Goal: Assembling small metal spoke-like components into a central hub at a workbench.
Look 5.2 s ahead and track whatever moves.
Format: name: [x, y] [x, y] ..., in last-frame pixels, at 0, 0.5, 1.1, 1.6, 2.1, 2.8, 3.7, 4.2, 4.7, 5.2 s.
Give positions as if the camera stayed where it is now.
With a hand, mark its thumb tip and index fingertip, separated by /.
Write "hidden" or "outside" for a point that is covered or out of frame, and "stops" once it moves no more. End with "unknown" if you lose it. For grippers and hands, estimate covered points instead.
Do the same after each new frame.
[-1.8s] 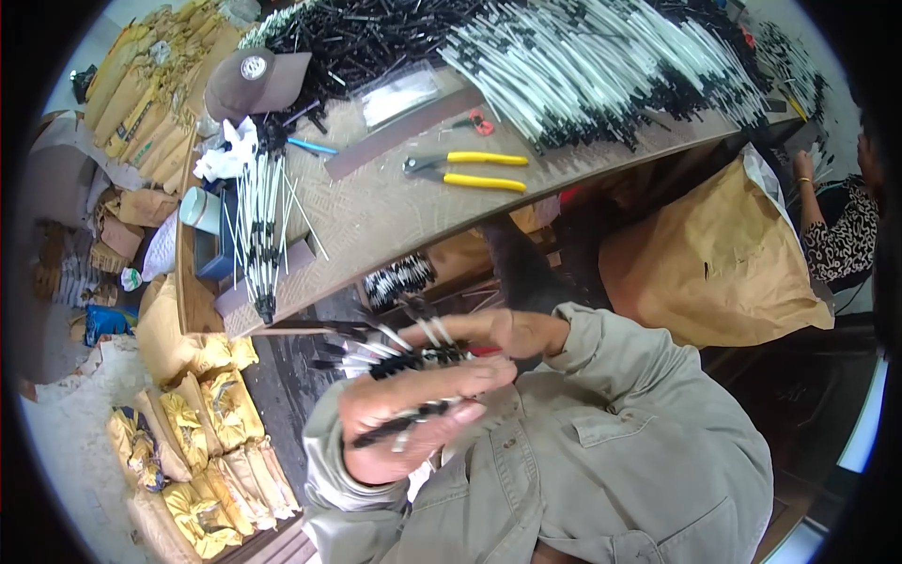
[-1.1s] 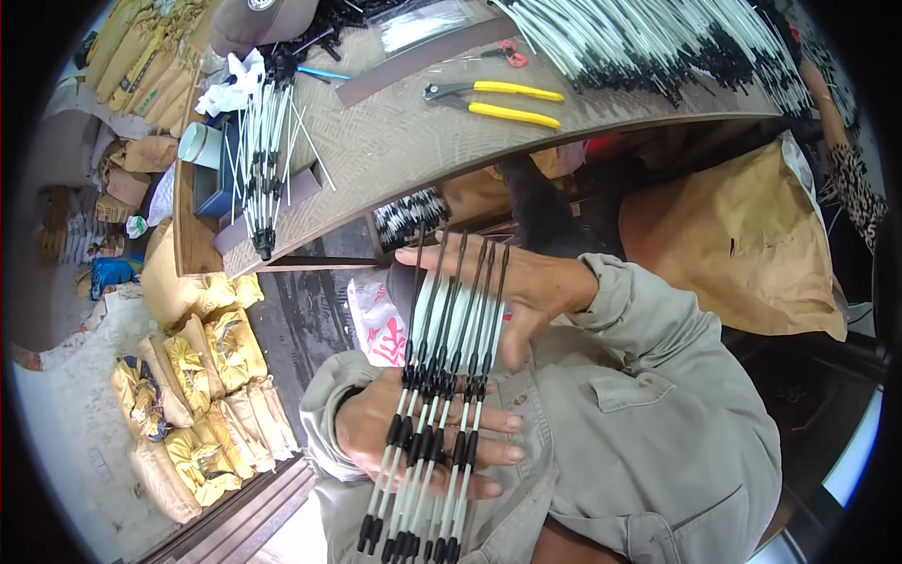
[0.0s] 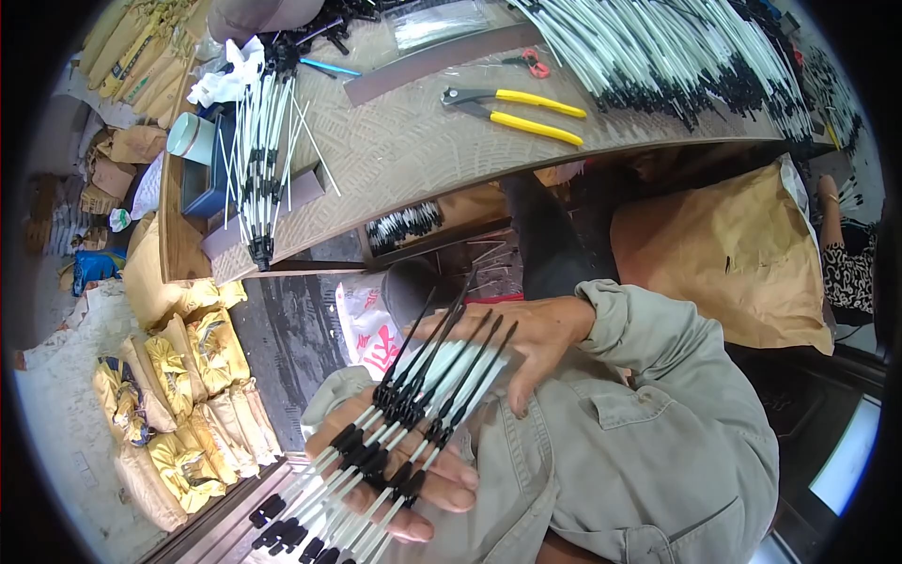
bundle of black and white umbrella ribs: [395, 440] [435, 252] [402, 205] [372, 174] [388, 170] [381, 161] [389, 159] [387, 159] [372, 172] [374, 168]
left hand: [401, 516]/[449, 524] [468, 324]/[489, 302] [435, 244]/[440, 219] [405, 209]/[411, 188] [416, 214]/[424, 189] [400, 181]/[411, 156] [394, 189]/[398, 180] [384, 185]/[398, 178] [373, 198]/[387, 186] [385, 193]/[393, 180]
right hand: [521, 413]/[430, 347] [465, 123]/[414, 134] [411, 193]/[363, 172] [415, 12]/[415, 12] outside [452, 142]/[410, 118] [447, 150]/[417, 131] [437, 152]/[411, 131] [427, 158]/[395, 144] [435, 156]/[407, 139]

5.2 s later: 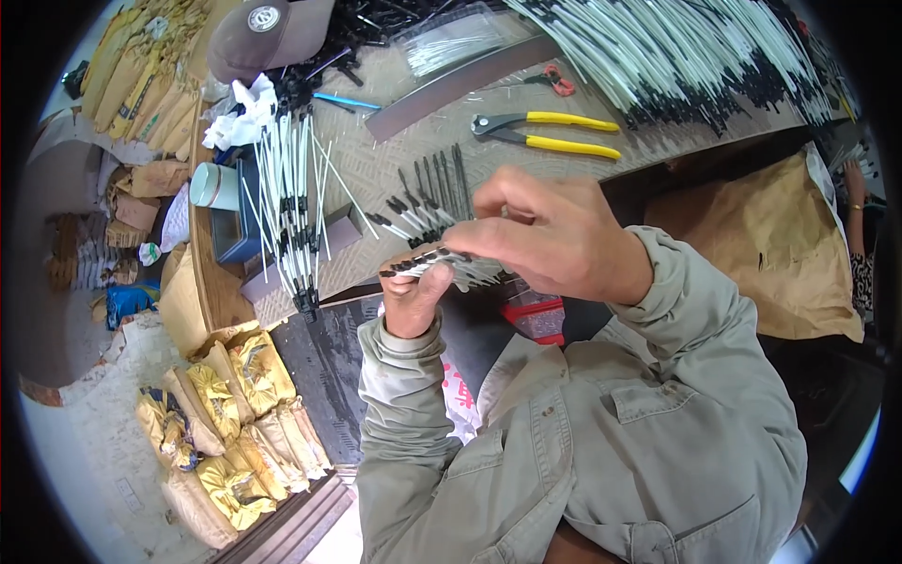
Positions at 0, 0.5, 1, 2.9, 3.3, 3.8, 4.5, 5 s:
thin metal wire: hidden hidden hidden [452, 266] [453, 292] [421, 245] stops
left hand: [442, 263]/[447, 246] [447, 264]/[452, 248] [434, 265]/[448, 243] [472, 280]/[477, 254] [468, 288]/[471, 259] [458, 264]/[462, 241] [467, 260]/[473, 236] [466, 262]/[474, 238]
right hand: [491, 239]/[464, 232] [487, 259]/[467, 241] [479, 262]/[460, 247] [434, 212]/[392, 182] [388, 94]/[382, 92] [429, 31]/[434, 30] [487, 171]/[444, 168] [474, 171]/[443, 167]

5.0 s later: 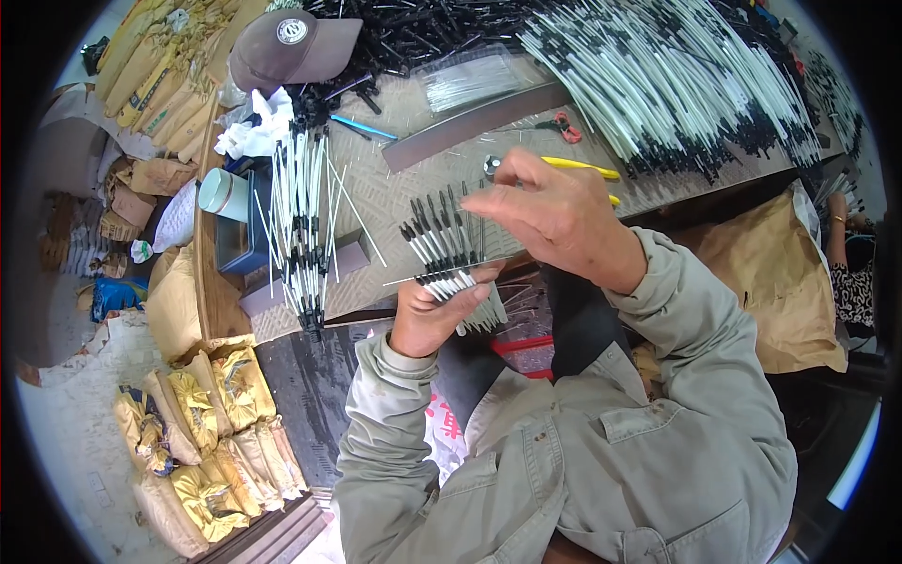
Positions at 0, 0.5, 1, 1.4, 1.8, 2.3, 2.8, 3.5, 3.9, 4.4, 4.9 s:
thin metal wire: [462, 210] [462, 218] [446, 220] [445, 225] [436, 225] [439, 222] [459, 211] [443, 219] [457, 213] [492, 213] [492, 218]
small red-handled tool: [562, 127] [562, 127] [562, 127] [562, 127] [562, 127] [562, 127] [562, 127] [562, 127] [562, 127] [562, 127] [536, 160]
left hand: [482, 293]/[491, 271] [482, 297]/[491, 275] [482, 297]/[491, 275] [482, 299]/[492, 279] [479, 303]/[488, 282] [478, 301]/[485, 282] [481, 291]/[431, 221] [475, 291]/[428, 223] [480, 293]/[457, 235] [488, 284]/[469, 236] [476, 292]/[456, 241]
right hand: [504, 209]/[478, 202] [477, 228]/[458, 216] [464, 231]/[446, 219] [463, 232]/[453, 226] [452, 236]/[447, 227] [456, 231]/[433, 221] [476, 215]/[459, 213] [466, 218]/[478, 216] [465, 218]/[463, 214] [509, 168]/[495, 183] [530, 126]/[529, 121]

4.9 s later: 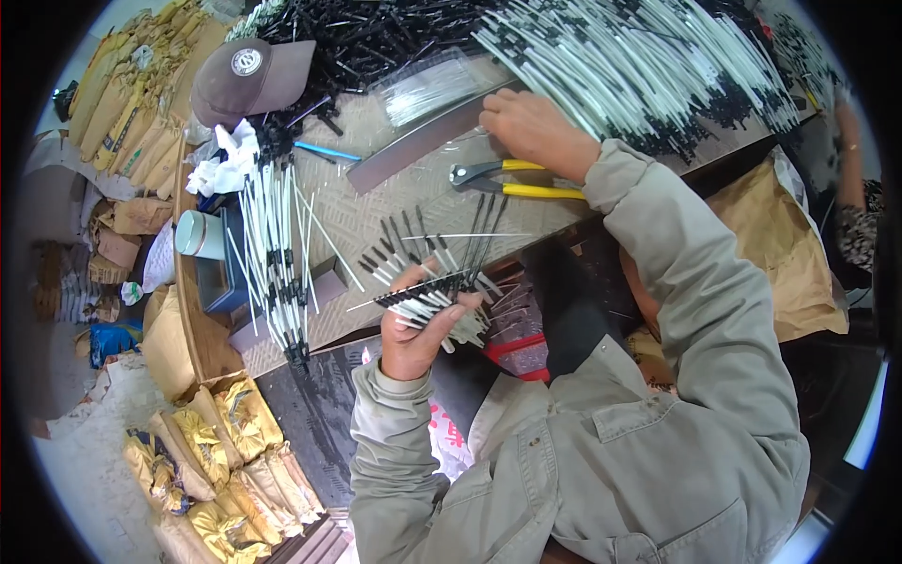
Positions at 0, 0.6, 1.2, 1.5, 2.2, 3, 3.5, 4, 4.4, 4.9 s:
bundle of black and white umbrella ribs: [431, 279] [429, 276] [433, 276] [432, 277] [435, 278] [419, 290] [414, 303] [412, 306] [413, 303] [422, 287]
thin metal wire: [465, 235] [432, 229] [435, 229] [433, 231] [440, 231] [429, 242] hidden hidden hidden hidden
small red-handled tool: [508, 167] [454, 252] [465, 241] [461, 243] [463, 242] [462, 251] [460, 256] [543, 291] [545, 314] [498, 258]
left hand: [457, 314]/[431, 263] [460, 306]/[427, 249] [462, 306]/[422, 246] [462, 307]/[417, 247] [460, 307]/[420, 247] [451, 323]/[439, 284] [440, 331]/[411, 283] [437, 335]/[418, 290] [435, 337]/[420, 297] [445, 321]/[427, 283]
right hand: [498, 131]/[496, 126] [507, 239]/[474, 235] [526, 246]/[491, 230] [523, 248]/[485, 232] [517, 255]/[481, 234] [476, 290]/[438, 271] [459, 299]/[409, 293] [432, 305]/[415, 304] [446, 313]/[417, 298] [495, 269]/[448, 261]

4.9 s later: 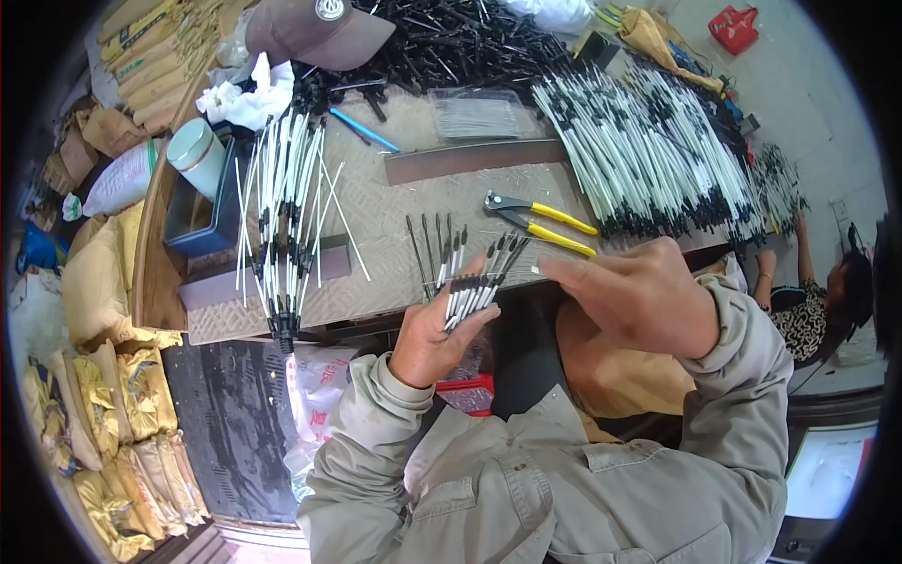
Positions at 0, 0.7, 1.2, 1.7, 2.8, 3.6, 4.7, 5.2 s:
bundle of black and white umbrella ribs: [472, 276] [492, 267] [498, 261] [490, 268] [472, 285] [463, 289] [467, 296] [466, 301]
thin metal wire: [471, 282] [479, 271] [484, 262] [482, 269] [476, 307] [466, 317] [478, 323] [474, 329]
thin metal wire: hidden [531, 218] [554, 208] [544, 214] [514, 239] [505, 247] [492, 255] [483, 259]
small red-handled tool: [538, 271] [578, 190] stops
left hand: [486, 318]/[482, 274] [510, 303]/[488, 255] [519, 296]/[494, 241] [513, 303]/[494, 245] [514, 320]/[521, 300] [506, 329]/[507, 311] [501, 334]/[513, 316] [500, 339]/[513, 319]
right hand: [593, 263]/[561, 244] [554, 216]/[536, 215] [570, 217]/[556, 209] [560, 222]/[550, 217] [532, 253]/[533, 243] [526, 260]/[522, 250] [514, 259]/[505, 246] [503, 266]/[490, 248]

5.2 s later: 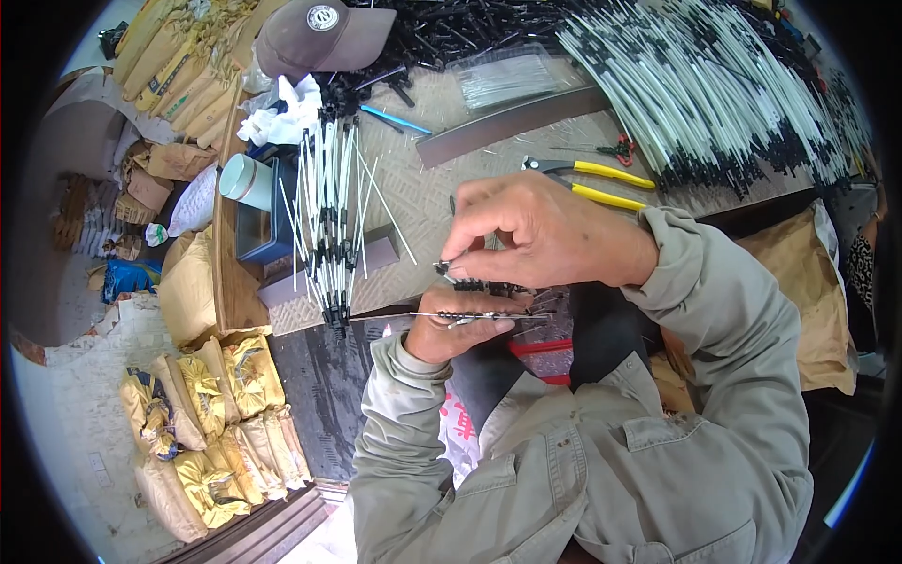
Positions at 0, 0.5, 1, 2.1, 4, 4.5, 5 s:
bundle of black and white umbrella ribs: [471, 290] [472, 288] [472, 294] [489, 277] [506, 294] [497, 296] [498, 298]
thin metal wire: [479, 316] [478, 308] [480, 314] [502, 324] [534, 364] [528, 358] [528, 357]
thin metal wire: [447, 265] [454, 264] [450, 275] [496, 271] [527, 329] stops
left hand: [506, 324]/[519, 305] [500, 322]/[500, 310] [498, 327]/[500, 317] [511, 326]/[528, 304] [487, 299]/[514, 251] [470, 316]/[497, 249] [467, 296]/[501, 250]
right hand: [467, 268]/[455, 253] [476, 270]/[452, 255] [475, 279]/[453, 265] [542, 241]/[509, 201] [518, 74]/[525, 71] [504, 124]/[506, 123] [525, 205]/[513, 201]

